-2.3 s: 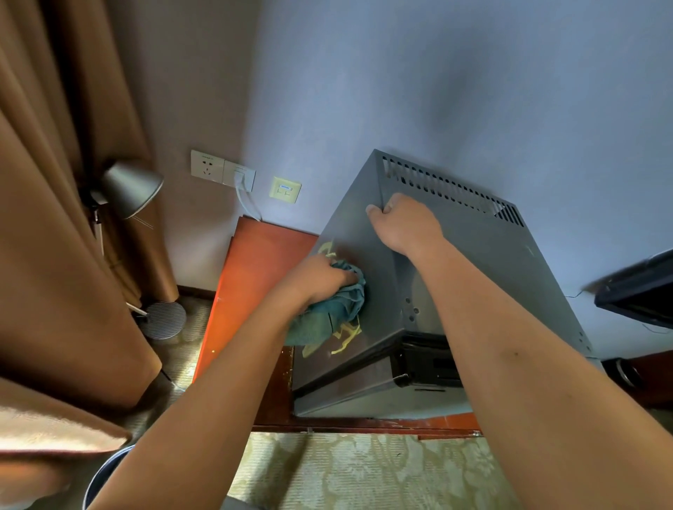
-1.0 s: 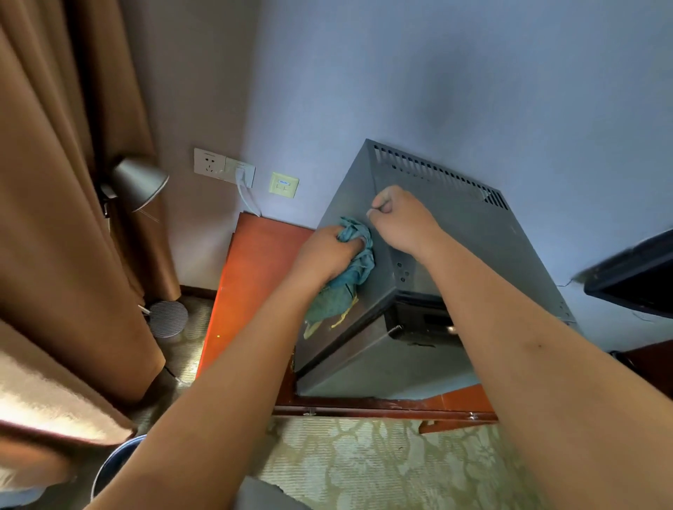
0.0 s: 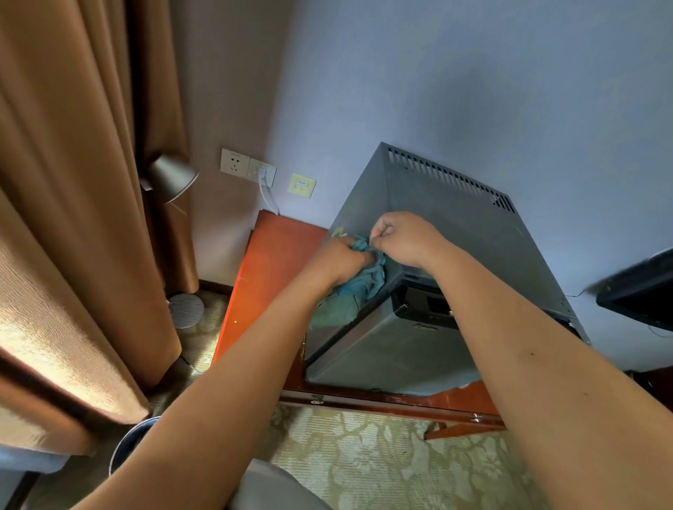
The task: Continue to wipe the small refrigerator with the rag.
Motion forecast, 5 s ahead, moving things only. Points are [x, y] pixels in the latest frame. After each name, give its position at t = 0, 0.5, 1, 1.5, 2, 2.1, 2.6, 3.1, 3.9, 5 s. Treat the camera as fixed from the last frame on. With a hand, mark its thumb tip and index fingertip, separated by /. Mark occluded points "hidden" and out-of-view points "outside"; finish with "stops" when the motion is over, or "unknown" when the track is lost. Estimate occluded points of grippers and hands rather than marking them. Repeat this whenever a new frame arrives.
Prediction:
teal cleaning rag: [351, 286] [337, 308] [332, 320] [327, 316] [333, 292] [327, 311] [336, 290] [342, 285] [317, 340] [330, 299]
left hand: [374, 259]/[368, 260] [356, 278]/[345, 279] [348, 286]/[333, 291] [342, 289]/[328, 294] [349, 263]/[340, 265] [344, 285]/[333, 285] [359, 261]/[346, 253] [366, 256]/[355, 245] [336, 307]/[325, 309] [341, 265]/[335, 272]
right hand: [376, 239]/[370, 241] [379, 242]/[374, 245] [381, 230]/[376, 233] [359, 219]/[354, 220] [354, 214]/[347, 215] [353, 213]/[347, 215] [351, 173]/[343, 198] [350, 177]/[344, 200] [348, 207]/[340, 209] [347, 201]/[341, 207]

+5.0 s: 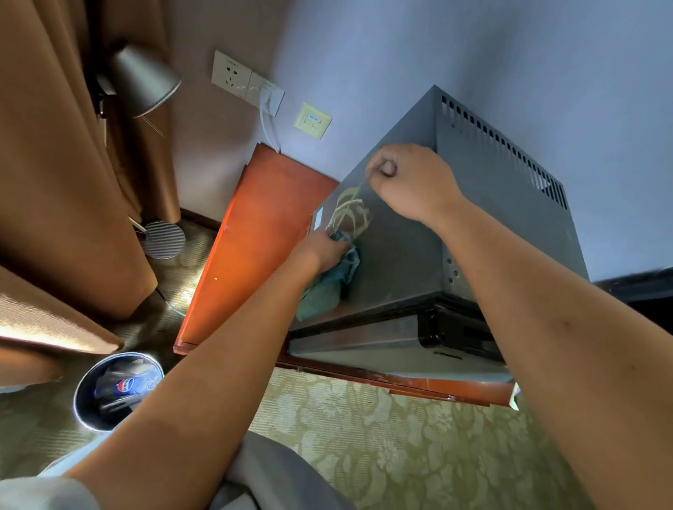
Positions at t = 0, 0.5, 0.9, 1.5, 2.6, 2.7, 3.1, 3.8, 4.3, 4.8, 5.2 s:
teal cleaning rag: [330, 280] [345, 248] [360, 222] [357, 220] [375, 211] [367, 212] [357, 208] [366, 178] [371, 168] [339, 213] [344, 195]
left hand: [350, 242]/[341, 247] [367, 211]/[359, 216] [385, 186]/[377, 193] [380, 181]/[374, 188] [400, 167]/[393, 176] [389, 172]/[378, 187] [380, 173]/[373, 183] [383, 141]/[376, 155] [393, 137]/[387, 145] [357, 189]/[347, 195] [358, 169]/[349, 177]
right hand: [378, 169]/[368, 176] [380, 153]/[373, 158] [378, 143]/[373, 151] [381, 131]/[371, 136] [390, 125]/[379, 131] [391, 127]/[379, 131] [381, 132]/[374, 138] [390, 100]/[381, 108] stops

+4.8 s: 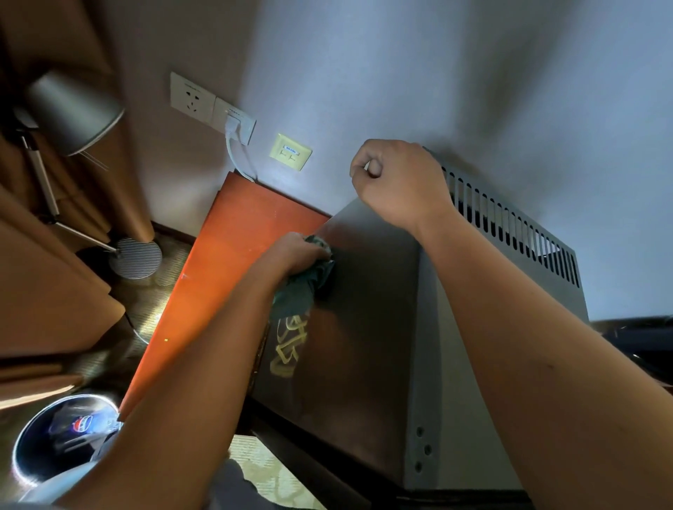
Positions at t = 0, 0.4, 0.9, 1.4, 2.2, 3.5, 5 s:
teal cleaning rag: [306, 281] [314, 256] [325, 237] [325, 239] [303, 253] [298, 285] [270, 416]
left hand: [329, 254]/[318, 257] [332, 228]/[322, 233] [344, 207]/[338, 212] [344, 211]/[339, 211] [317, 240]/[315, 235] [310, 268]/[308, 262] [284, 396]/[284, 381]
right hand: [363, 168]/[354, 175] [363, 167]/[355, 172] [364, 169]/[355, 174] [364, 171]/[355, 176] [365, 171]/[356, 175] [366, 172]/[356, 176] [327, 341]/[317, 340]

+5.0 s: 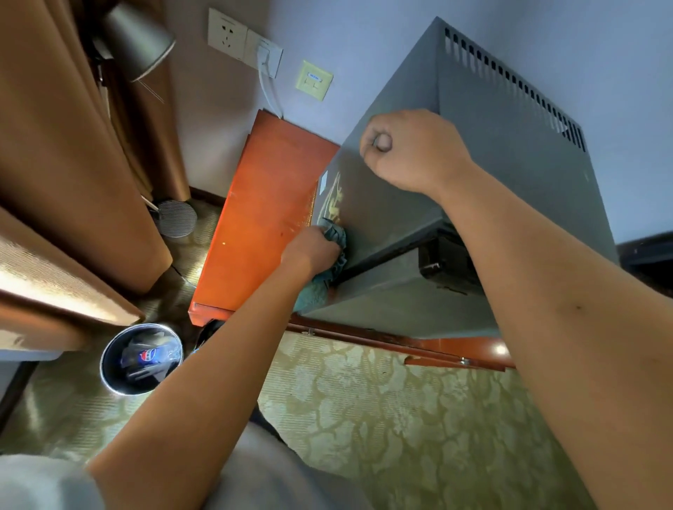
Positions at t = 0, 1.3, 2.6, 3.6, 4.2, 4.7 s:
teal cleaning rag: [323, 270] [310, 298] [306, 270] [318, 220] [319, 206] [323, 190]
left hand: [333, 249]/[331, 245] [320, 272]/[314, 275] [326, 242]/[317, 248] [335, 189]/[334, 205] [333, 181]/[338, 192] [333, 173]/[336, 185]
right hand: [373, 145]/[365, 152] [379, 158]/[369, 160] [342, 220]/[334, 227] [315, 238]/[326, 218] [314, 227]/[328, 209] [312, 207]/[327, 195]

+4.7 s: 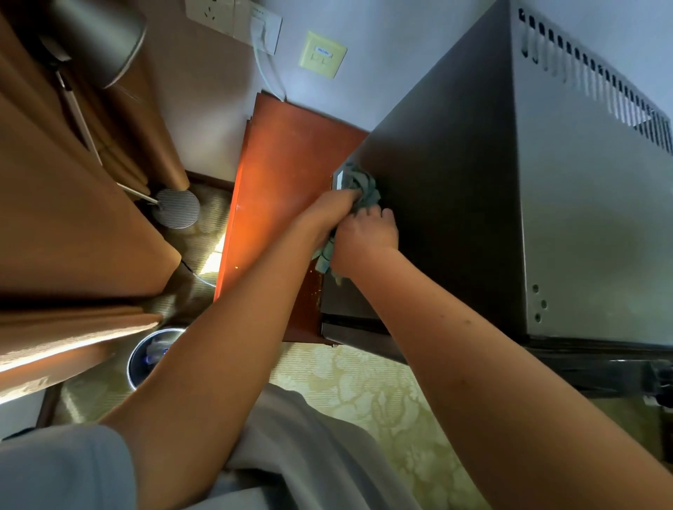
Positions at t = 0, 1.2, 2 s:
teal cleaning rag: [347, 215] [341, 209] [329, 229]
left hand: [358, 195]/[362, 206] [351, 189]/[356, 199] [338, 213]/[339, 220]
right hand: [338, 245]/[353, 223] [336, 235]/[349, 225] [326, 243]/[336, 243]

